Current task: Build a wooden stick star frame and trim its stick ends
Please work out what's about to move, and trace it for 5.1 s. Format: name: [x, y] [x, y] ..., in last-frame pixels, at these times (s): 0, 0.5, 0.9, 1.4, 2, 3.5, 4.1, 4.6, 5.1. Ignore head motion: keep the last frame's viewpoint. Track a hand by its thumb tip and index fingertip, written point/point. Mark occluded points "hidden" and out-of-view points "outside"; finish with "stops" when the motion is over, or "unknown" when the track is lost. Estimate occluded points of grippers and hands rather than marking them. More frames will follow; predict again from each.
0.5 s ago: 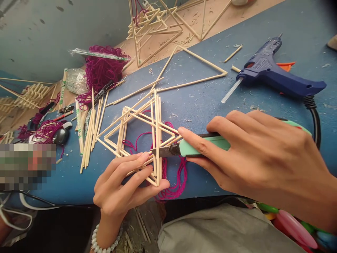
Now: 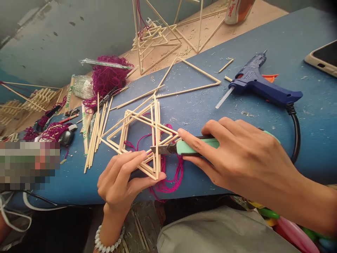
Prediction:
mint green utility knife: [206, 145] [208, 142] [207, 141] [207, 140] [204, 142] [218, 145] [217, 140] [209, 131] [221, 130]
wooden stick star frame: [142, 135] [144, 136] [145, 136] [144, 134] [142, 130] [148, 130] [148, 128] [147, 132] [144, 136]
wooden stick triangle: [138, 136] [138, 135] [135, 134] [134, 133] [133, 132] [138, 130] [137, 131] [138, 136] [133, 136]
left hand: [159, 166]/[150, 159] [134, 160]/[147, 149] [146, 152]/[147, 153] [148, 149]/[148, 155] [148, 149]/[149, 149] [150, 149]/[149, 155] [151, 148]/[149, 155] [152, 152]/[154, 157] [147, 151]/[151, 148]
right hand: [188, 151]/[180, 131] [192, 151]/[183, 130] [192, 150]/[183, 129] [190, 146]/[181, 128] [188, 148]/[183, 128] [197, 151]/[190, 128] [194, 147]/[187, 125] [192, 137]/[187, 116] [214, 138]/[207, 115]

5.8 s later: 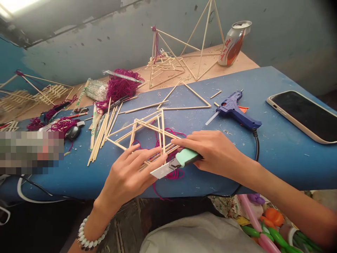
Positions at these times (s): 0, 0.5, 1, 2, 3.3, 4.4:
mint green utility knife: [185, 157] [185, 164] [183, 167] [186, 169] [199, 140] [204, 176]
wooden stick star frame: [149, 143] [150, 142] [147, 145] [147, 147] [131, 167] [131, 167]
wooden stick triangle: [142, 141] [142, 135] [141, 139] [151, 120] [106, 153] hidden
left hand: [157, 168]/[165, 157] [144, 165]/[154, 161] [143, 166]/[149, 158] [134, 127]/[143, 130] [104, 196]/[105, 184] unknown
right hand: [198, 152]/[174, 145] [194, 154]/[174, 147] [189, 158]/[167, 149] [193, 157]/[168, 148] [194, 140]/[195, 128] unknown

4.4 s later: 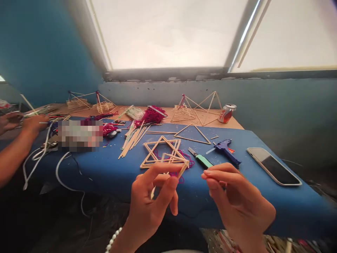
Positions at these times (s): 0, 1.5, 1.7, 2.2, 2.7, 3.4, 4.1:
wooden stick triangle: [170, 169] [177, 185] [189, 219] [227, 212] [223, 206] [226, 205] [238, 228]
left hand: [174, 177]/[182, 172] [160, 148]/[169, 141] [162, 159]/[173, 154] [184, 174]/[186, 179] [187, 180]/[191, 187] [194, 186]/[197, 189] [205, 200]/[202, 203]
right hand: [205, 179]/[203, 174] [203, 173]/[193, 173] [203, 178]/[192, 181] [187, 181]/[185, 189] [191, 177]/[188, 178] [197, 183]/[193, 182] [204, 188]/[205, 194]

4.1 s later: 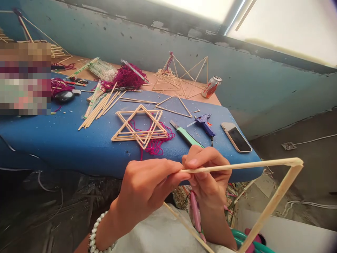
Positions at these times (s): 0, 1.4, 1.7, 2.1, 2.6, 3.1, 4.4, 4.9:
wooden stick triangle: [226, 204] [172, 194] [185, 207] [182, 216] [183, 202] [180, 201] [158, 193] [153, 195]
left hand: [189, 175]/[183, 176] [148, 164]/[152, 171] [159, 169]/[160, 178] [161, 178]/[161, 180] [162, 177]/[155, 181] [153, 181]/[153, 188] [157, 181]/[153, 190] [156, 186]/[153, 194]

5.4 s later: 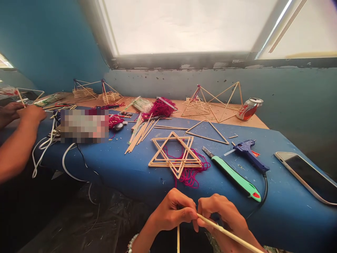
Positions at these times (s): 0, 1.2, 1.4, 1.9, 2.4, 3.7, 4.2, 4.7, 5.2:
wooden stick triangle: [208, 235] [213, 217] [214, 218] [209, 222] [208, 220] [177, 216] [176, 216] [182, 195] [175, 171]
left hand: [196, 214]/[191, 227] [183, 186]/[186, 202] [184, 185]/[184, 201] [182, 186]/[186, 197] [177, 191]/[181, 203] [149, 188]/[155, 201] [153, 183]/[159, 195] [154, 174]/[160, 182] [151, 166]/[158, 168]

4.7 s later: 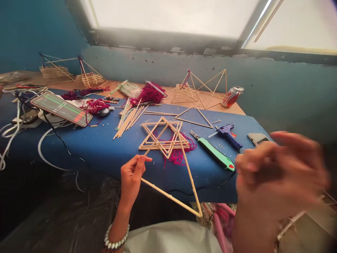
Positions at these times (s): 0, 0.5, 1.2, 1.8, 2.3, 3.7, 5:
wooden stick triangle: [171, 172] [165, 152] [192, 152] [189, 149] [194, 150] [206, 150] [173, 141]
left hand: [144, 156]/[151, 163] [141, 149]/[148, 151] [171, 165]/[163, 178] [178, 174]/[171, 178] [180, 172]/[172, 177] [190, 174]/[177, 182] [164, 164]/[155, 175]
right hand: [264, 149]/[245, 142] [183, 173]/[176, 167] [175, 176]/[169, 175] [179, 174]/[174, 174] [179, 172]/[176, 173] [195, 175]/[185, 170] [201, 168]/[197, 175]

